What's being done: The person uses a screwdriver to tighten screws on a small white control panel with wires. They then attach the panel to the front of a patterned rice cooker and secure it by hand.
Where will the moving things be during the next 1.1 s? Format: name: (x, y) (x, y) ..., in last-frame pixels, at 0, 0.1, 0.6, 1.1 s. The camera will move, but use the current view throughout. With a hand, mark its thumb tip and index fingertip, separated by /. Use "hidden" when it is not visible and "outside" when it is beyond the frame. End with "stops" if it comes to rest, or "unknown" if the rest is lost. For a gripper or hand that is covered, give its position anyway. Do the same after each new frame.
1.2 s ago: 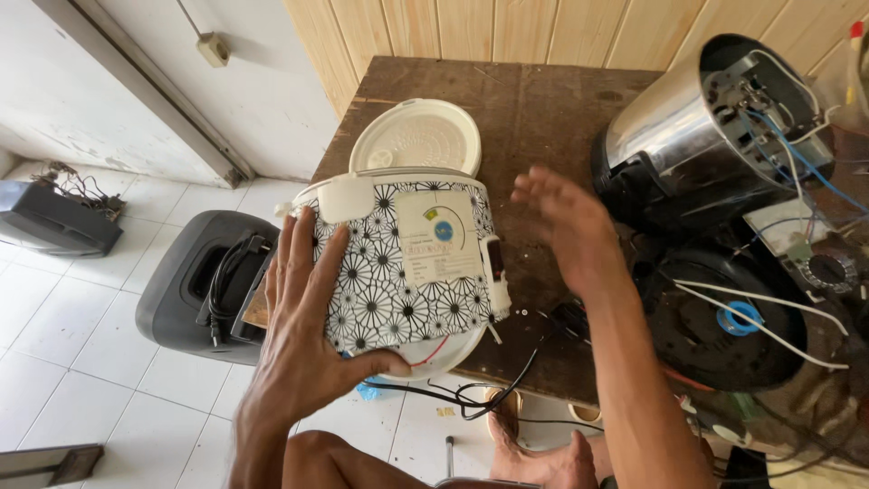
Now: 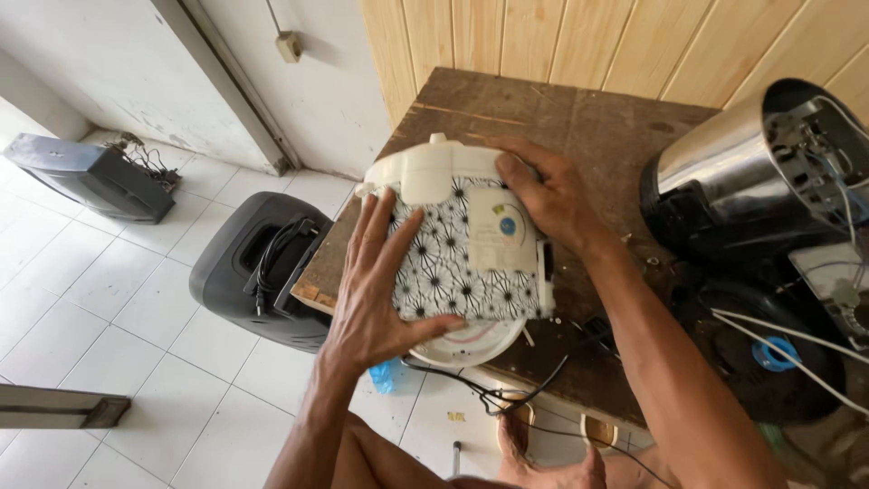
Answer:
patterned rice cooker: (459, 242) (462, 237) (454, 231) (473, 226)
left hand: (461, 321)/(417, 210) (457, 317)/(413, 204) (448, 314)/(394, 213) (456, 260)/(396, 194)
right hand: (497, 161)/(480, 150) (503, 157)/(485, 141) (566, 249)/(525, 226) (556, 261)/(547, 226)

